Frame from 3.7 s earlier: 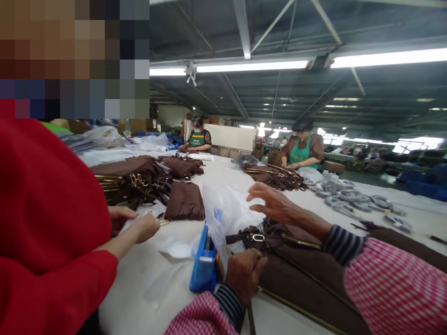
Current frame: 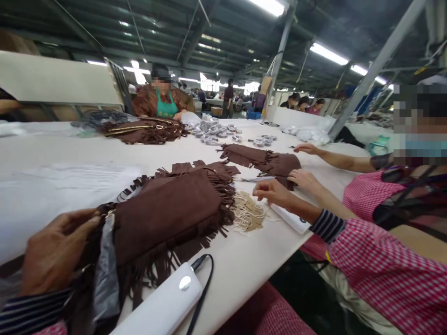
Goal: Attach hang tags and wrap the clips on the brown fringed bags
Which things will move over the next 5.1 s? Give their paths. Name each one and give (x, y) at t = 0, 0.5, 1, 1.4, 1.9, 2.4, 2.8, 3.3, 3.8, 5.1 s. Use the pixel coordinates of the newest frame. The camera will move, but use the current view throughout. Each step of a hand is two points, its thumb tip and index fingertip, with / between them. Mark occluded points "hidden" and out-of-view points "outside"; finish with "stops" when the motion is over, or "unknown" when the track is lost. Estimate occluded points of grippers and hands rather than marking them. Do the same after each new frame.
brown fringed bag: hidden (166, 217) (167, 222) (170, 222) (165, 233) (164, 234) (161, 233) (159, 234) (166, 232) (153, 238)
kraft hang tag with string: hidden hidden (238, 206) (190, 221) (173, 230) (175, 232) (166, 235) (167, 234) (167, 232) (161, 233)
right hand: (254, 194)/(255, 197) (259, 216)/(260, 217) (248, 179)/(246, 175) (197, 188)/(194, 185) (145, 206)/(148, 207) (136, 222)/(137, 223) (120, 219)/(123, 218) (115, 226)/(120, 226) (113, 219)/(124, 217) (109, 220)/(113, 224)

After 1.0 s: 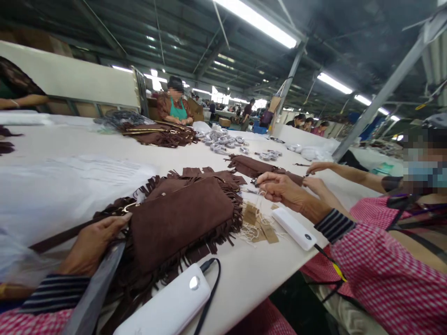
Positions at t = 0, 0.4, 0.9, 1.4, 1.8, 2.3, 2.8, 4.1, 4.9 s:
brown fringed bag: (180, 221) (183, 222) (178, 232) (177, 233) (175, 232) (175, 232) (180, 231) (169, 234) (169, 237)
kraft hang tag with string: (250, 214) (206, 222) (187, 230) (188, 232) (182, 233) stops
left hand: (136, 214)/(134, 220) (137, 218)/(138, 208) (134, 214)/(133, 213) (136, 218)/(139, 214) (120, 241)/(131, 219) (123, 224)/(121, 218) (119, 230)/(133, 209) (111, 208)/(125, 209) (118, 227)/(123, 216)
right hand: (262, 190)/(259, 185) (217, 193)/(212, 189) (164, 204)/(165, 205) (153, 218)/(154, 219) (142, 213)/(144, 212) (137, 219)/(141, 219) (137, 212)/(145, 212) (132, 213)/(135, 217) (126, 221)/(131, 228)

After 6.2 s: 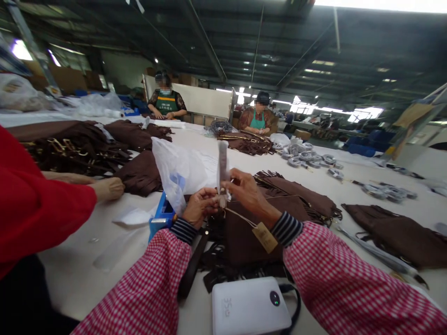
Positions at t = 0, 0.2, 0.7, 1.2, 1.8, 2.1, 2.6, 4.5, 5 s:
brown fringed bag: (257, 237) (257, 236) (257, 237) (256, 235) (258, 236) (261, 236) (261, 235) (268, 232) (234, 163)
kraft hang tag with string: (265, 236) (242, 228) (228, 218) (226, 219) (222, 221) (218, 223) (218, 223) (213, 259) (216, 186)
left hand: (221, 199)/(216, 193) (216, 194)/(212, 189) (213, 190)/(209, 187) (215, 191)/(213, 186) (218, 192)/(219, 199) (215, 193)/(219, 189) (225, 201)/(223, 194) (230, 219)/(223, 216) (230, 210)/(228, 210)
right hand: (226, 184)/(226, 185) (232, 186)/(232, 181) (221, 203)/(226, 209) (220, 199)/(221, 204) (233, 205)/(230, 204) (230, 224)/(219, 221) (222, 233)/(213, 215) (297, 214)/(301, 210) unknown

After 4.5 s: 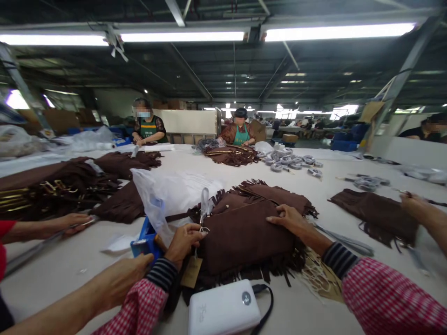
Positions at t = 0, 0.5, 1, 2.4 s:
brown fringed bag: (244, 237) (200, 181) (138, 102) (116, 164)
kraft hang tag with string: (191, 272) (187, 203) (183, 144) hidden

